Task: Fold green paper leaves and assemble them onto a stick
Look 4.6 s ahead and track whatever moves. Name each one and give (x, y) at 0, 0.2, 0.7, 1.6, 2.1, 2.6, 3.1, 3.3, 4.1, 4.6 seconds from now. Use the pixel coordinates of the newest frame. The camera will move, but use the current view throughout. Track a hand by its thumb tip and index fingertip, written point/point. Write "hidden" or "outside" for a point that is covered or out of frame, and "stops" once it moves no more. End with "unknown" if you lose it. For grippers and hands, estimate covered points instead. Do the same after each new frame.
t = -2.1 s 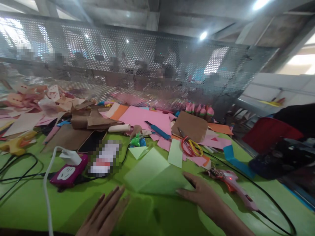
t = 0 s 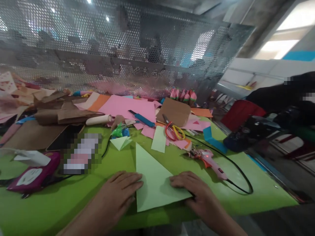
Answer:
light green paper sheet: (155, 182) (153, 175) (156, 179) (153, 177) (151, 168) (151, 167) (152, 167) (152, 167) (152, 169) (155, 170)
left hand: (129, 194)/(145, 184) (130, 197)/(144, 185) (138, 180)/(145, 161) (137, 175)/(144, 176) (126, 180)/(140, 182) (127, 182)/(136, 178) (155, 217)/(161, 183) (152, 202)/(162, 183) (137, 202)/(149, 186) (141, 181)/(148, 157)
right hand: (192, 199)/(172, 186) (183, 187)/(174, 185) (186, 191)/(173, 185) (181, 186)/(173, 185) (174, 174)/(176, 178) (171, 170)/(174, 176) (172, 171)/(174, 176) (178, 169)/(175, 160) (181, 202)/(172, 183) (171, 181)/(167, 158)

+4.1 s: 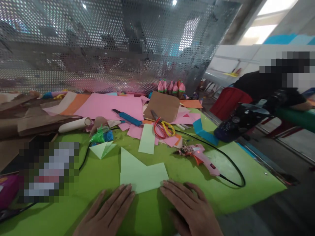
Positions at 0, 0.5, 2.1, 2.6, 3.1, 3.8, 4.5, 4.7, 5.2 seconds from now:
light green paper sheet: (139, 174) (141, 177) (132, 179) (130, 176) (127, 174) (122, 180) stops
blue utility knife: (129, 118) (129, 118) (129, 118) (129, 118) (131, 109) (188, 182) (187, 192) stops
left hand: (123, 217)/(135, 196) (125, 192)/(131, 164) unknown
right hand: (173, 209)/(161, 189) (161, 186)/(155, 161) (161, 183)/(151, 163) (136, 123)/(135, 116) (139, 115)/(137, 109) (199, 192)/(187, 175) (197, 200)/(183, 183) stops

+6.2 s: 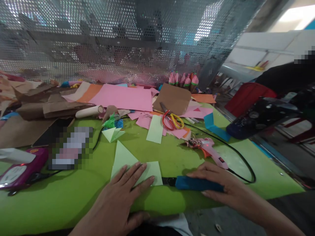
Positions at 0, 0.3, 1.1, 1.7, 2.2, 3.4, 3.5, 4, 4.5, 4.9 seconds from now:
light green paper sheet: (133, 165) (133, 166) (134, 166) (134, 166) (134, 167) (140, 169) (139, 169) (139, 170) (142, 167) (138, 170)
blue utility knife: (193, 184) (193, 187) (195, 190) (197, 195) (183, 201) (164, 206) (163, 207) (153, 209) (153, 196) (143, 119)
right hand: (201, 191)/(188, 176) (200, 194)/(186, 176) (204, 198)/(191, 180) (203, 203)/(190, 183) (193, 210)/(179, 188) (176, 213)/(164, 193) (176, 212)/(164, 192) (170, 216)/(157, 194) (170, 199)/(160, 180) (154, 127)/(150, 117)

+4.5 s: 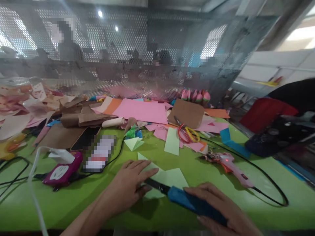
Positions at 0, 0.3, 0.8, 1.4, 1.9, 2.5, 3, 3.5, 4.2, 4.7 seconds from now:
light green paper sheet: (163, 177) (160, 180) (154, 154) (161, 147) (162, 144) (137, 129) (155, 140) (167, 143) (164, 174) (163, 187)
blue utility knife: (186, 200) (167, 132) (161, 117) stops
light green paper strip: hidden hidden hidden hidden (166, 173) (162, 160) (181, 123) (176, 130) stops
left hand: (148, 185)/(158, 171) (152, 177)/(157, 167) (150, 155)/(147, 155) (160, 146)/(156, 146) (154, 139)/(150, 143) (132, 131)/(127, 129) (147, 135)/(145, 139) (158, 164)/(156, 132) (154, 177)/(141, 151) (148, 181)/(135, 152)
right hand: (195, 211)/(183, 191) (173, 139)/(168, 130) (163, 127)/(159, 129) (179, 107)/(177, 104) (172, 129)/(169, 136) (170, 154)/(159, 152) (173, 122)/(166, 129) (168, 138)/(183, 142) (181, 165)/(179, 145) (180, 185)/(174, 178)

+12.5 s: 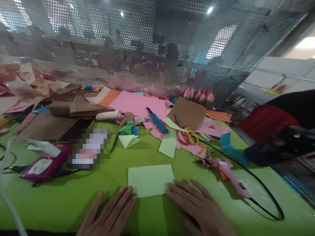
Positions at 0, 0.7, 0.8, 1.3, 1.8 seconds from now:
light green paper sheet: (151, 180) (164, 185) (165, 184) (151, 202) (150, 204)
left hand: (125, 219)/(135, 199) (142, 185)/(158, 166) (141, 181)/(157, 170) (131, 181)/(138, 184) (116, 218)/(141, 199)
right hand: (181, 211)/(167, 194) (175, 189)/(168, 166) (175, 191)/(166, 168) (184, 199)/(160, 184) (178, 196)/(161, 194)

